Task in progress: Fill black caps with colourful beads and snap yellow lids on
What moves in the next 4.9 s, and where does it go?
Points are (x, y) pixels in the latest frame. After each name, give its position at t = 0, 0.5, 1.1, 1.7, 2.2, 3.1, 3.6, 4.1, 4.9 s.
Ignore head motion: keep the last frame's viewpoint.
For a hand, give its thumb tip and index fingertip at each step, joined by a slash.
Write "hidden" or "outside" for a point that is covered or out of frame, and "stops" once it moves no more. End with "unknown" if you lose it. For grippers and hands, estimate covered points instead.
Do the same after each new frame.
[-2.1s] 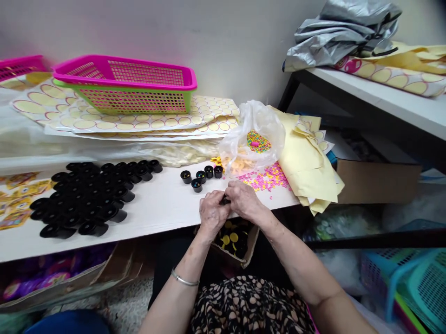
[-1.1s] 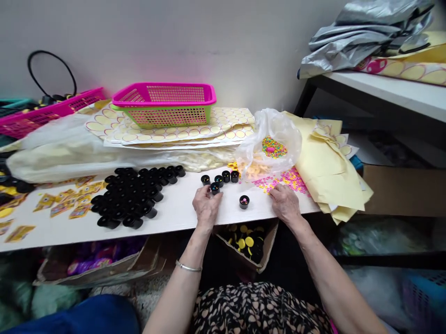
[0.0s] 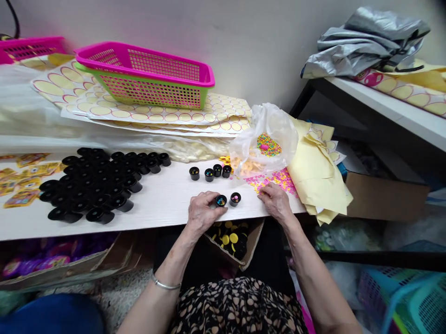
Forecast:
left hand: (225, 208)/(222, 199) (224, 207)/(221, 198) (226, 207)/(224, 198) (226, 209)/(224, 200) (225, 206)/(223, 199) (225, 207)/(224, 200) (221, 206)/(222, 202) (224, 207)/(223, 201) (200, 178)/(197, 168)
right hand: (260, 194)/(258, 195) (257, 198)/(255, 203) (258, 195)/(258, 200) (233, 195)/(229, 198) (258, 200)/(254, 203) (229, 197)/(225, 203) (224, 200)/(221, 205) (234, 191)/(231, 194) (253, 178)/(252, 181)

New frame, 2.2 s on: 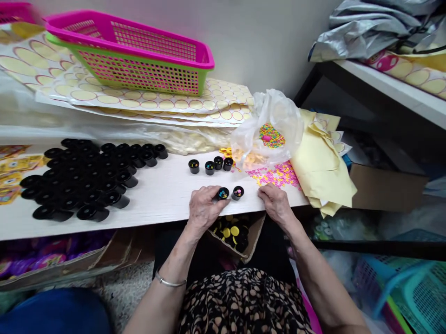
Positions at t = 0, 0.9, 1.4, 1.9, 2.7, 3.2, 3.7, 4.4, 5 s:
small black cap: (194, 166) (194, 166) (194, 166) (194, 166) (193, 166) (206, 197) (209, 200) (208, 203) (205, 201)
left hand: (228, 200)/(225, 193) (228, 200)/(226, 193) (224, 200)/(225, 195) (227, 200)/(225, 194) (200, 171)/(196, 160) (212, 202)/(208, 191) (217, 206)/(212, 198) (211, 206)/(211, 201) (209, 204)/(212, 198)
right hand: (262, 193)/(258, 196) (232, 190)/(228, 196) (227, 193)/(223, 198) (238, 184)/(234, 187) (256, 170)/(254, 173) (258, 191)/(257, 193) (261, 191)/(257, 195) (215, 200)/(212, 204) (211, 201)/(208, 200)

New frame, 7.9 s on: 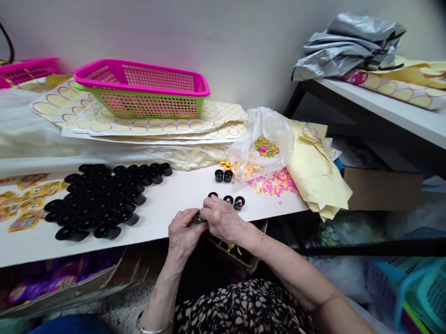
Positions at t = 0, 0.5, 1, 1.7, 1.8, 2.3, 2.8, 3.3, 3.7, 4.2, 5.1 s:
small black cap: (199, 217) (201, 203) stops
small black cap: (219, 175) (219, 175) (218, 176) (215, 181) (215, 180) (212, 183) (213, 181) (212, 178) hidden hidden hidden
left hand: (204, 221)/(203, 213) (210, 211)/(201, 197) (218, 184)/(218, 172) (218, 188)/(219, 183) (218, 188)/(218, 184) (217, 188)/(216, 187) (218, 189)/(219, 180) (217, 186)/(216, 170) (227, 185)/(228, 175) (224, 181)/(226, 176) (226, 189)/(226, 180)
right hand: (206, 218)/(203, 223) (240, 184)/(237, 187) (234, 183)/(231, 186) (235, 180)/(233, 182) (227, 177)/(227, 181) (215, 180)/(214, 185) (215, 179)/(211, 179) (251, 175)/(247, 174) (241, 183)/(239, 184) (241, 179)/(238, 181) (243, 186)/(242, 191)

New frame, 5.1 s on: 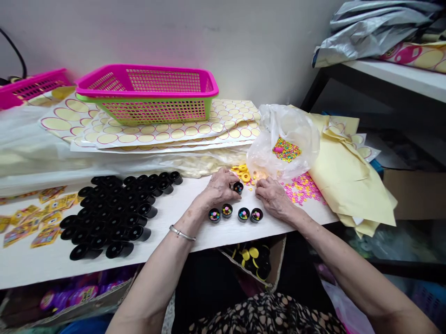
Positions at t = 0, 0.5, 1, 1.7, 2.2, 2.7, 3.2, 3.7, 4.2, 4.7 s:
left hand: (241, 198)/(240, 188) (219, 173)/(221, 172) (228, 197)/(230, 182) (233, 196)/(235, 182) (238, 193)/(236, 190) (240, 195)/(241, 184) (240, 194)/(241, 187) (241, 194)/(241, 189) (238, 197)/(238, 180) (205, 181)/(201, 174)
right hand: (260, 194)/(258, 199) (254, 193)/(255, 200) (246, 185)/(244, 189) (237, 184)/(237, 190) (236, 185)/(234, 190) (238, 184)/(236, 188) (237, 184)/(235, 189) (236, 187)/(235, 192) (247, 171)/(240, 170) (247, 181)/(245, 184)

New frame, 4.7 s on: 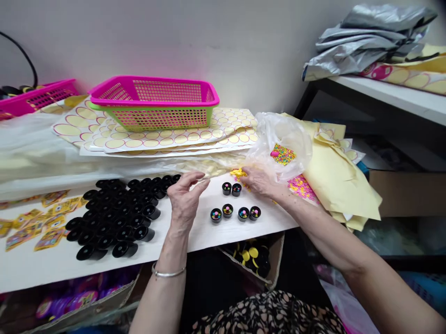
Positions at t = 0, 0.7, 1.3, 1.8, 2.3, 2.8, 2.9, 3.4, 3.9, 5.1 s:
small black cap: (255, 212) (255, 212) (255, 212) (255, 212) (255, 212) (256, 216) (257, 216) (260, 219) (263, 219) (265, 217)
yellow plastic lid: hidden (260, 177) (284, 184) (286, 258) (271, 221) (260, 212) (259, 212) (261, 217) (266, 213) (268, 211)
left hand: (208, 182)/(205, 175) (233, 224)/(233, 220) (270, 221)/(266, 213) (293, 251)/(292, 256) (262, 229)/(258, 224) (252, 219)/(249, 213) (253, 213)/(255, 214) (260, 208)/(262, 216) (262, 206)/(263, 213) (261, 208)/(259, 218)
right hand: (246, 183)/(245, 185) (266, 182)/(258, 180) (286, 186)/(287, 182) (288, 265)/(278, 250) (273, 227)/(268, 220) (259, 217)/(257, 209) (259, 217)/(256, 210) (262, 210)/(257, 210) (263, 208)/(261, 208) (262, 217)/(264, 214)

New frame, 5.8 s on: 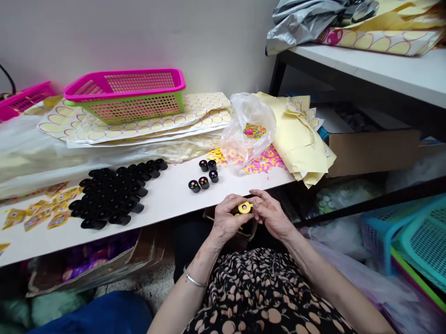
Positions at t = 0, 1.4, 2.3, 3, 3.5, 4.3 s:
small black cap: (194, 186) (194, 186) (194, 186) (192, 187) (217, 196) (228, 188)
yellow plastic lid: (245, 208) (257, 235) (245, 231) hidden hidden hidden
yellow plastic lid: hidden hidden hidden hidden (219, 157) (238, 178)
left hand: (253, 213)/(251, 202) (266, 245)/(265, 232) (257, 244)/(254, 233) (199, 190)/(195, 184) (222, 202)/(218, 194) (233, 194)/(229, 186)
right hand: (252, 206)/(249, 195) (254, 244)/(246, 227) (240, 239)/(237, 227) (248, 228)/(238, 221) (223, 162)/(221, 164) (241, 174)/(246, 176)

